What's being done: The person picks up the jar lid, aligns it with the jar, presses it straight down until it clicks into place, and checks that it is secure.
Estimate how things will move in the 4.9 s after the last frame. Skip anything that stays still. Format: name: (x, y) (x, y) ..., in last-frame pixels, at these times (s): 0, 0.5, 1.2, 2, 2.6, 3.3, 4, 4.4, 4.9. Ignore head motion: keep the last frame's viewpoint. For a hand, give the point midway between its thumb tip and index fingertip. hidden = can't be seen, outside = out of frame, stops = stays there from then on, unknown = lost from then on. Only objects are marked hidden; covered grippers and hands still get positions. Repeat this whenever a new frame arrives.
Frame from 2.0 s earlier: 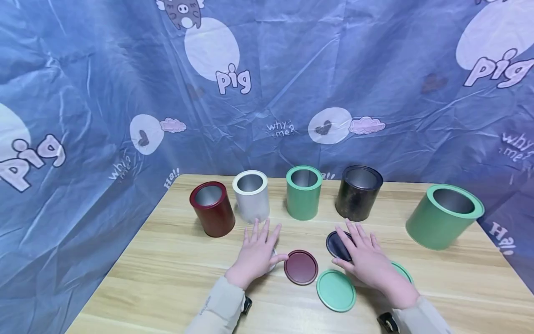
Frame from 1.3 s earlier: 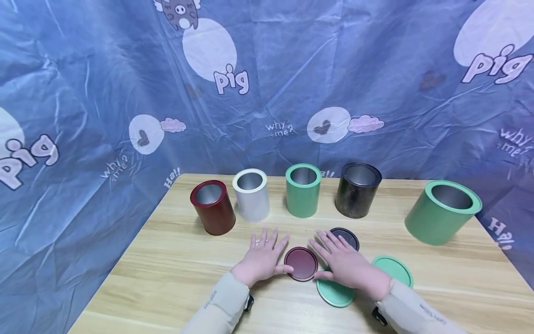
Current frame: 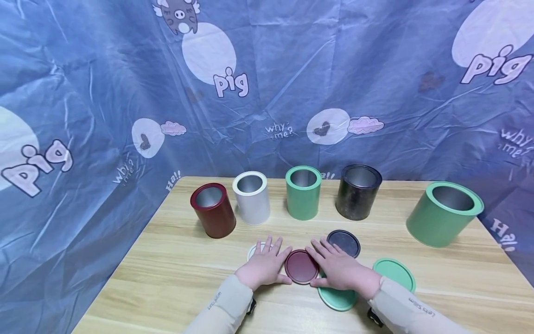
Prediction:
dark red round lid: (302, 266) (301, 267) (301, 267) (301, 266) (300, 262) (296, 250) (286, 242) (277, 236) (261, 224)
right hand: (314, 270) (314, 270) (315, 270) (315, 269) (313, 266) (307, 253) (297, 243) (288, 237) (274, 224)

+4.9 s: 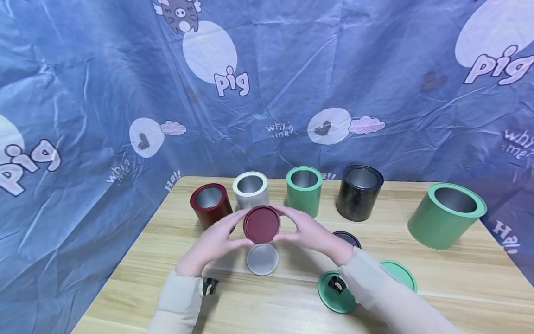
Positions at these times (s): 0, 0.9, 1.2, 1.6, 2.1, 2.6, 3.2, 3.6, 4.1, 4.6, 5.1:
dark red round lid: (261, 225) (226, 205) (218, 202) (211, 197) (211, 194) (206, 192) (206, 191) (205, 191) (205, 196) stops
left hand: (256, 228) (220, 208) (212, 205) (204, 201) (204, 197) (199, 195) (199, 195) (199, 195) (198, 198) (201, 200) (202, 200)
right hand: (274, 224) (239, 202) (232, 198) (224, 193) (223, 190) (219, 188) (217, 187) (216, 188) (215, 193) (218, 195) (220, 195)

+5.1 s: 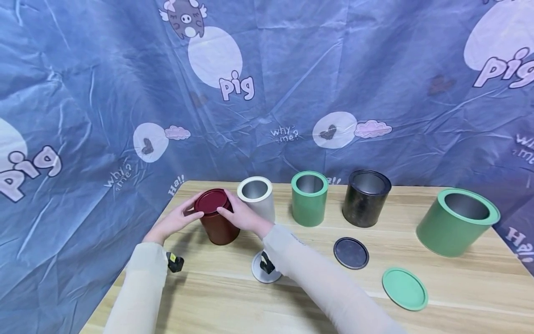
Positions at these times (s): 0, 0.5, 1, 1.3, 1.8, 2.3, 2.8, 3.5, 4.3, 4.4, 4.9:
right hand: (224, 199) (224, 200) (223, 200) (223, 201) (223, 201) (223, 201) (223, 201) (224, 202) (224, 202) (224, 203) (229, 210)

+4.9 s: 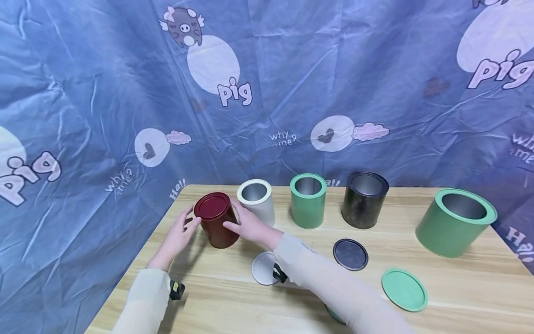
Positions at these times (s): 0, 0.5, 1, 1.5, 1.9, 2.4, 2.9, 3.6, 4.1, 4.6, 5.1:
left hand: (198, 212) (199, 221) (212, 240) (238, 260) (250, 264) (259, 270) (262, 274) unknown
right hand: (228, 212) (242, 222) (261, 233) (272, 248) (277, 254) (281, 257) (281, 266) (282, 270) stops

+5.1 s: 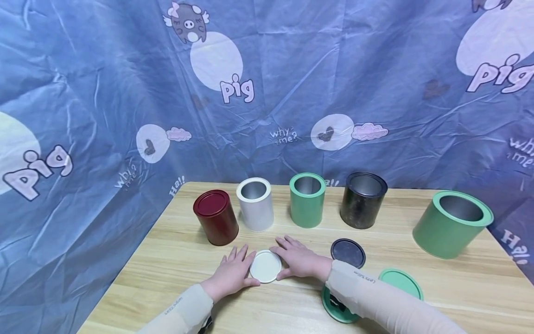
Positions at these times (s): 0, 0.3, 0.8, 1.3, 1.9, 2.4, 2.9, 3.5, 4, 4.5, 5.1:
white round lid: (265, 266) (265, 265) (264, 262) (265, 258) (265, 250) (265, 240) (265, 229) (262, 217) (259, 202) (256, 188) (252, 184)
left hand: (262, 272) (262, 272) (261, 267) (262, 263) (262, 254) (262, 244) (262, 232) (259, 221) (254, 206) (253, 191) (249, 185)
right hand: (278, 267) (278, 268) (276, 264) (276, 262) (275, 251) (277, 240) (278, 227) (277, 215) (276, 200) (271, 187) (268, 182)

